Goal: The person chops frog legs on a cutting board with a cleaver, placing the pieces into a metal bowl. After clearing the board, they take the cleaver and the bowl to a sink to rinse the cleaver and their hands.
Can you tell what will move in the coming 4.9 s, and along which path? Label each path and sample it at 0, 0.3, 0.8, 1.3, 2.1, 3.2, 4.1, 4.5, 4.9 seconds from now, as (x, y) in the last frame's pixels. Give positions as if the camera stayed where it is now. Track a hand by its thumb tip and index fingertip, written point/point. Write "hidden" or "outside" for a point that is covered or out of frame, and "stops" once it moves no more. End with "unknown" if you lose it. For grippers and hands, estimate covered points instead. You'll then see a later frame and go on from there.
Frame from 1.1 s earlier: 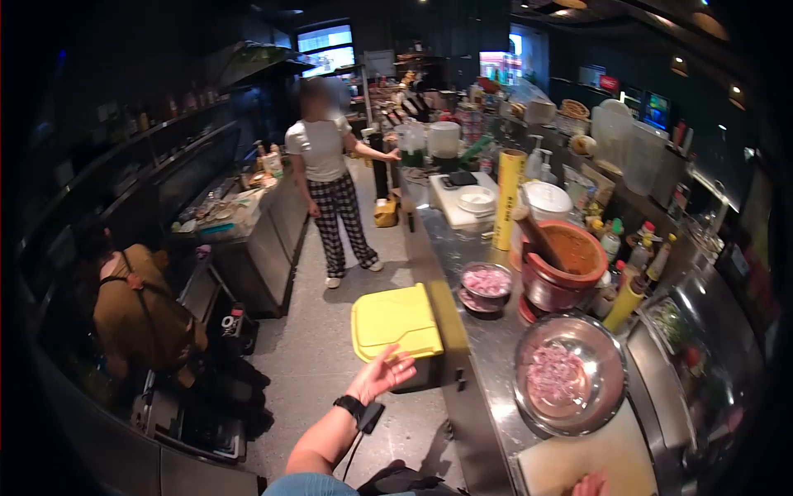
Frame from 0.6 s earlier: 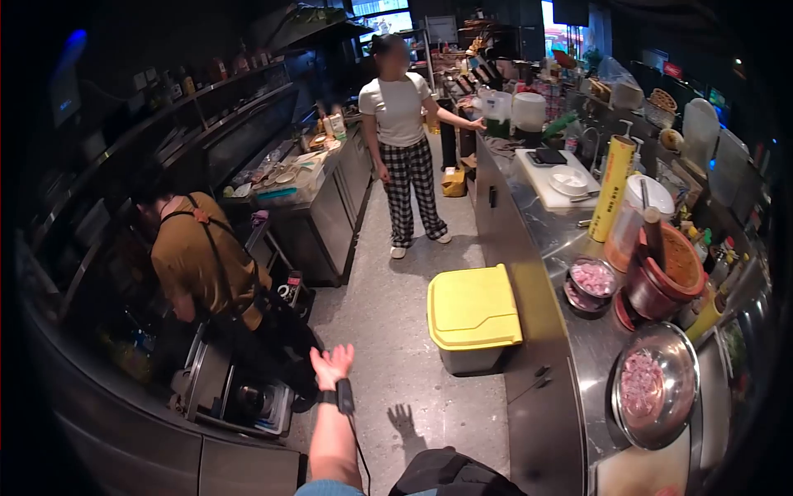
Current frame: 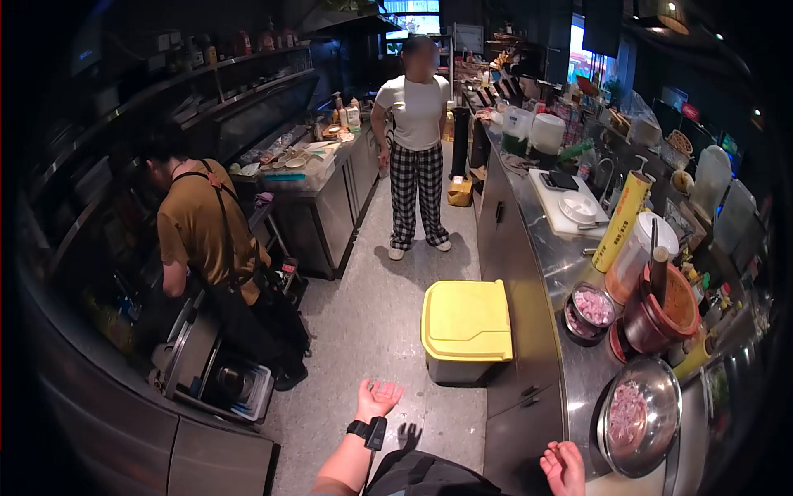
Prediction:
left hand: (367, 378)/(378, 382) (339, 327)/(345, 326) (377, 383)/(374, 384) (398, 385)/(389, 388) (411, 383)/(404, 382) (382, 363)/(391, 361) (410, 368)/(419, 365) (398, 366)/(409, 363) (382, 352)/(391, 351)
right hand: (564, 446)/(560, 440) (556, 427)/(547, 423) (549, 426)/(540, 424) (549, 426)/(542, 426) (559, 436)/(556, 438) (575, 429)/(560, 426) (578, 433)/(568, 429) stops

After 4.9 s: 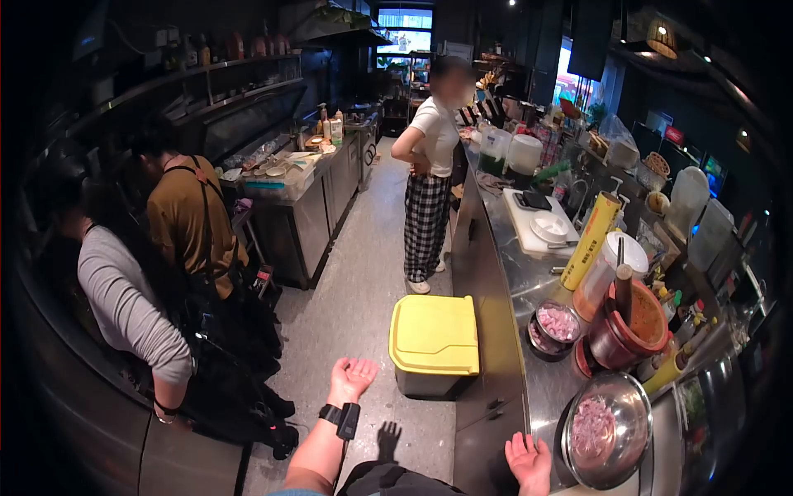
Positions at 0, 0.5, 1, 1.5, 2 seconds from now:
left hand: (346, 358)/(355, 358) (364, 388)/(361, 392) (370, 389)/(370, 391) (379, 389)/(380, 391) (374, 390)/(381, 393)
right hand: (541, 440)/(531, 437) (523, 448)/(518, 437) (530, 441)/(516, 436) stops

